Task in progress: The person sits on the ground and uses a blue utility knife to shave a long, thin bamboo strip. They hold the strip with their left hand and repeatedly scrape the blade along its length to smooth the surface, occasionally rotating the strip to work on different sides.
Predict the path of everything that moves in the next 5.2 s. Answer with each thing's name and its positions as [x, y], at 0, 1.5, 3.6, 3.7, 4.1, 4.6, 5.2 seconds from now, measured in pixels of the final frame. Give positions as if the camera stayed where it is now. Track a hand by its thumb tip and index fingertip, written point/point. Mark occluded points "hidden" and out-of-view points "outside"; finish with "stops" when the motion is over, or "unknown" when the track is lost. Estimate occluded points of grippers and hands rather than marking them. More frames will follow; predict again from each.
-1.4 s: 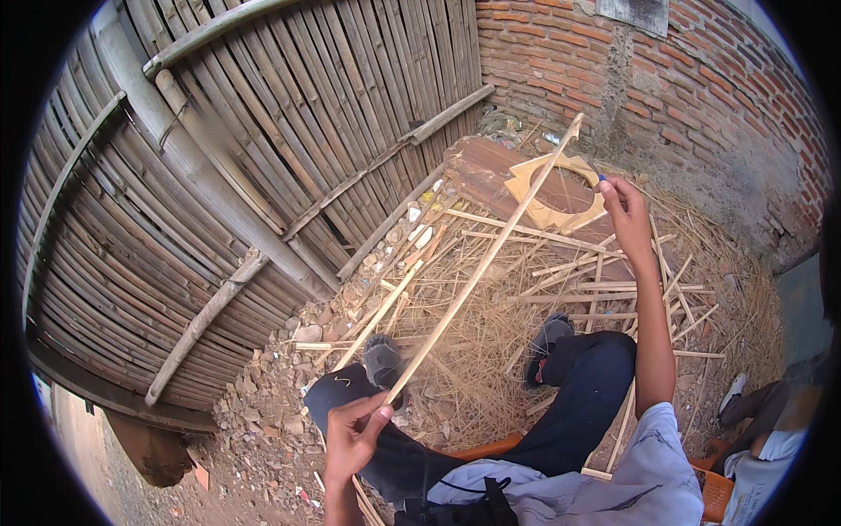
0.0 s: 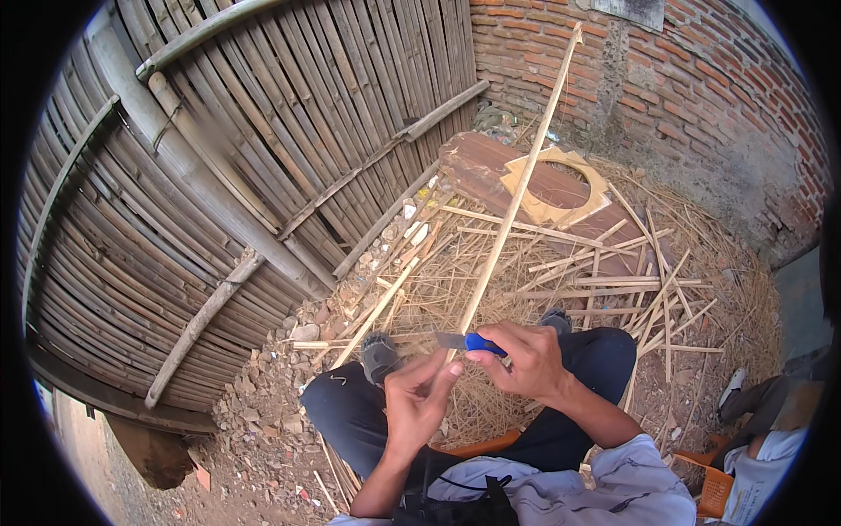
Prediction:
long thin bamboo strip: [514, 208] [463, 220] [405, 198] [412, 202] [482, 242] [444, 200] [448, 195]
blue utility knife: [476, 343] [560, 297] [573, 200] [569, 201] [521, 235] [520, 280] [503, 327]
left hand: [456, 365]/[452, 345] [412, 378]/[430, 378] [369, 357]/[383, 349] [377, 355]/[392, 347] [435, 333]/[464, 332] [453, 335]/[445, 320] [481, 341]/[454, 324]
right hand: [470, 355]/[479, 335] [551, 309]/[563, 293] [556, 200]/[564, 200] [551, 200]/[555, 200] [499, 240]/[508, 254] [513, 315]/[516, 301] [515, 370]/[488, 356]

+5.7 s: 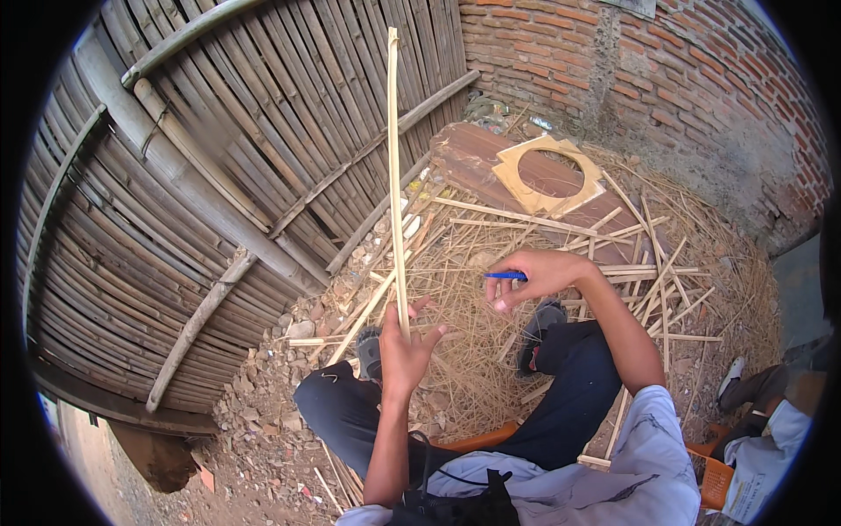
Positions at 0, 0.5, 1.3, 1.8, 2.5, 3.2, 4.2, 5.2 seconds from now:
long thin bamboo strip: [394, 191] [495, 202] [457, 173] [462, 165] [486, 181] [468, 217] [434, 265] [439, 249]
blue utility knife: [505, 275] [498, 236] [481, 271] [458, 309] [502, 250] [499, 234] [568, 197] [506, 246]
left hand: [439, 324]/[416, 318] [440, 326]/[462, 320] [438, 334]/[438, 341] [431, 335]/[423, 346] [432, 350]/[426, 366] [413, 377]/[410, 388] [378, 416]/[375, 431] [404, 361]/[400, 373]
right hand: [499, 312]/[489, 297] [463, 260]/[455, 245] [471, 288]/[474, 268] [452, 328]/[462, 298] [483, 273]/[497, 251] [489, 244]/[499, 225] [556, 202]/[564, 201] [499, 254]/[512, 247]

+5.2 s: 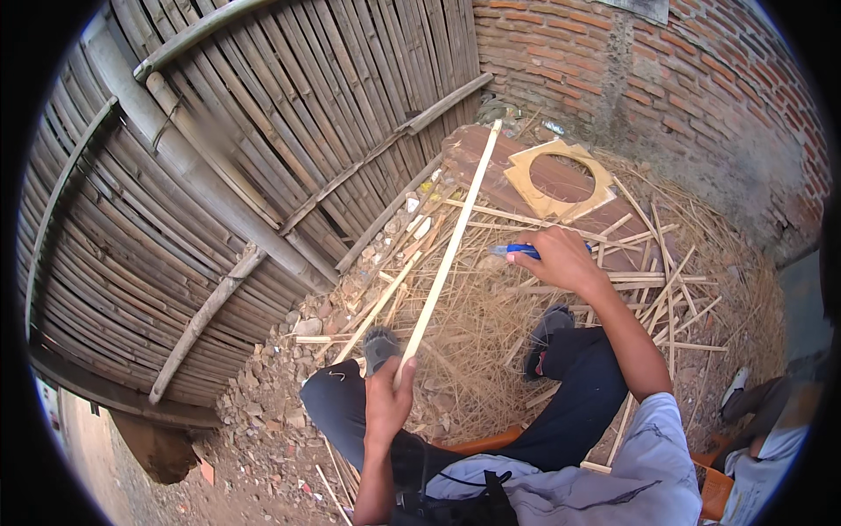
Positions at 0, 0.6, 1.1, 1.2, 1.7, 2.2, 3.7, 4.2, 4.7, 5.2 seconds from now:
long thin bamboo strip: [451, 251] [436, 182] [465, 180] [464, 180] [470, 174] [477, 199] [489, 282] [485, 280] [481, 280] [472, 282]
blue utility knife: [518, 250] [485, 272] [459, 315] [458, 315] [461, 311] [493, 255] [578, 169] [572, 169] [569, 169] [559, 174]
left hand: [411, 362]/[407, 373] [409, 352]/[421, 382] [427, 347]/[446, 380] [428, 346]/[448, 377] [439, 343]/[443, 361] [438, 360]/[439, 374] [391, 414]/[385, 428] [382, 418]/[380, 441] [383, 417]/[380, 440] [386, 412]/[378, 429]
right hand: [511, 257]/[523, 251] [473, 287]/[484, 271] [452, 333]/[459, 307] [452, 334]/[459, 307] [455, 328]/[461, 305] [478, 279]/[488, 263] [569, 166]/[574, 168] [564, 167]/[570, 166] [561, 170]/[567, 166] [554, 176]/[562, 172]

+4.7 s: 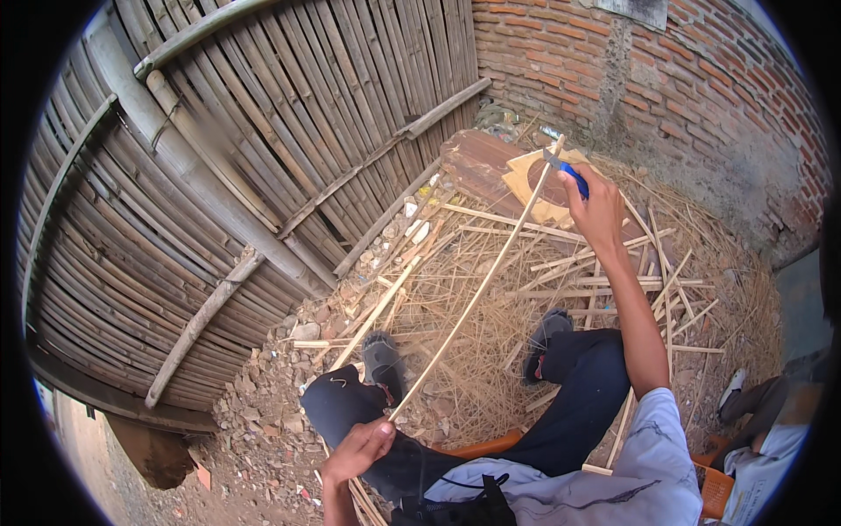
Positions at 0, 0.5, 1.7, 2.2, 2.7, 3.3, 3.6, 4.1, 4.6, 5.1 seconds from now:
long thin bamboo strip: [484, 284] [475, 286] [467, 287] [416, 256] [461, 186] [477, 181] [475, 179] [475, 179] [475, 210] [494, 270]
blue utility knife: [572, 175] [561, 179] [586, 176] [578, 185] [470, 317] [465, 318] [466, 316] [470, 308] [494, 262] [570, 176]
left hand: [387, 422]/[383, 445] [390, 417]/[381, 434] [364, 420]/[351, 432] [352, 407]/[342, 427] [418, 367]/[415, 371] [433, 355]/[435, 357] [431, 355]/[434, 366] [424, 371]/[426, 389] [419, 384]/[421, 404] [414, 413]/[412, 432]
right hand: [564, 176]/[569, 171] [557, 181]/[565, 177] [566, 177]/[562, 166] [562, 181]/[568, 161] [466, 331]/[472, 304] [460, 334]/[466, 307] [462, 332]/[471, 307] [466, 323]/[475, 297] [489, 267]/[500, 248] [562, 172]/[566, 171]

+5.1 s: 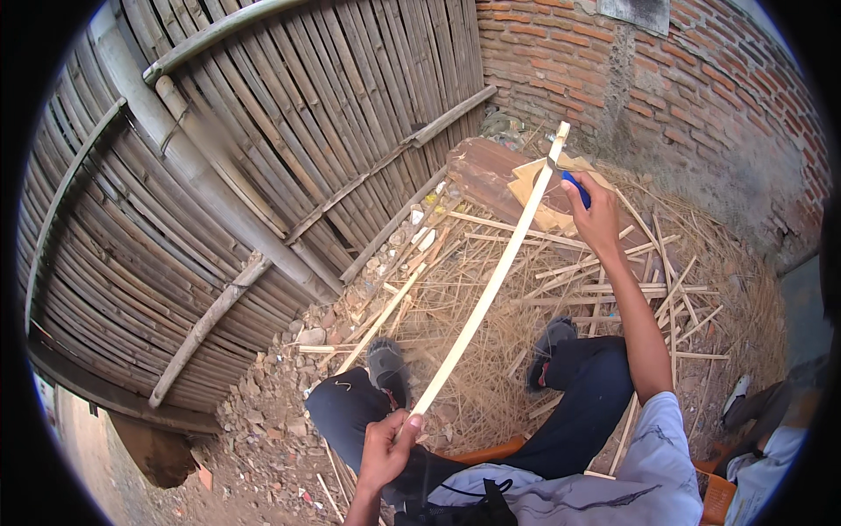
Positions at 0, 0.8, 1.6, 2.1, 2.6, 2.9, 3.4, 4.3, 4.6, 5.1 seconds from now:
long thin bamboo strip: [498, 277] [454, 268] [453, 180] [482, 179] [489, 200] [502, 217] [500, 216] [492, 236] [509, 280] [488, 221]
blue utility knife: [573, 184] [579, 221] [466, 314] [466, 318] [499, 259] [518, 245] [511, 251] [524, 240] [580, 190] [475, 303]
left hand: [417, 417]/[415, 435] [380, 412]/[380, 425] [416, 363]/[420, 350] [438, 361]/[430, 342] [436, 372]/[431, 356] [428, 386]/[429, 372] [455, 346]/[456, 324] [437, 369]/[438, 352] [424, 408]/[426, 394] [429, 375]/[441, 366]
right hand: [565, 180]/[569, 179] [573, 238]/[576, 220] [463, 327]/[469, 302] [461, 335]/[467, 311] [489, 274]/[495, 254] [508, 256]/[516, 236] [503, 262]/[510, 241] [518, 242]/[525, 224] [568, 192]/[570, 193] [470, 315]/[477, 294]

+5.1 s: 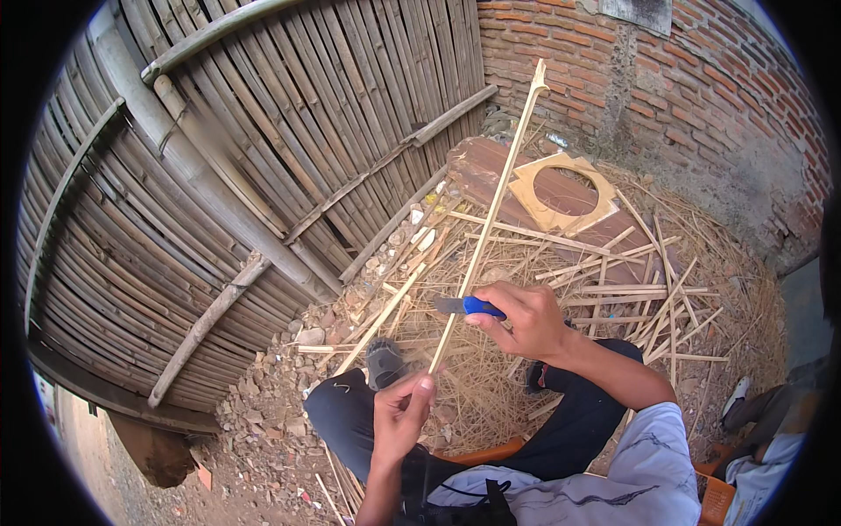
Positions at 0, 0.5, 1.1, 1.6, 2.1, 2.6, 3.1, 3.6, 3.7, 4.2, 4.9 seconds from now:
long thin bamboo strip: [489, 224] [494, 228] [487, 282] [490, 283] [415, 289] [455, 308] [444, 306] [114, 266] [123, 368] [364, 341] [425, 354]
blue utility knife: [474, 306] [481, 305] [564, 198] [567, 194] [578, 209] [575, 216] [578, 213] [583, 208] [582, 206] [530, 261] [531, 256]
left hand: [428, 378]/[440, 369] [431, 388]/[436, 370] [410, 413]/[419, 404] [411, 417]/[422, 411] [357, 409]/[348, 390] [369, 413]/[361, 394] [353, 410]/[352, 398] [204, 377]/[204, 365] [179, 372]/[181, 359] [372, 336]/[374, 331] [444, 347]/[439, 344]
right hand: [469, 318]/[477, 298] [477, 314]/[486, 295] [556, 198]/[561, 198] [560, 192]/[566, 191] [562, 202]/[545, 208] [556, 204]/[551, 211] [556, 215]/[551, 215] [554, 214]/[553, 199] [551, 213]/[548, 200] [522, 235]/[487, 244] [519, 234]/[484, 239]

